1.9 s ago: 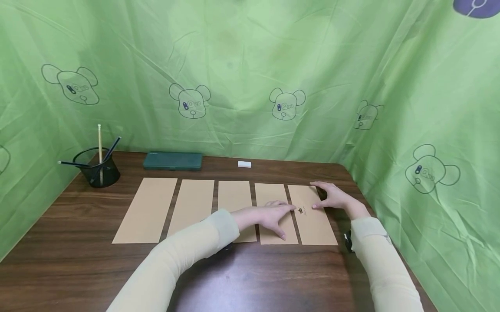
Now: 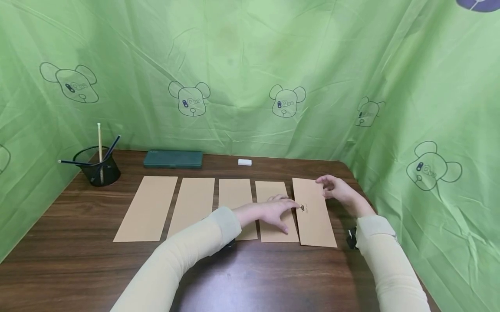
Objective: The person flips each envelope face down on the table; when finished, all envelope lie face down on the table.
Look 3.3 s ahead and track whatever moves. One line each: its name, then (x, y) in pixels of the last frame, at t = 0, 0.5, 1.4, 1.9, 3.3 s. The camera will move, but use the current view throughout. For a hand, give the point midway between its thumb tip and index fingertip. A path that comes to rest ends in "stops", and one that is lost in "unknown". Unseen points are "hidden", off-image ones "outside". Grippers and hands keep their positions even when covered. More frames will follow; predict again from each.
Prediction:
left hand: (295, 220) (298, 212) (300, 196) (303, 197) (300, 213)
right hand: (320, 189) (313, 189) (307, 193) (313, 190) (326, 201)

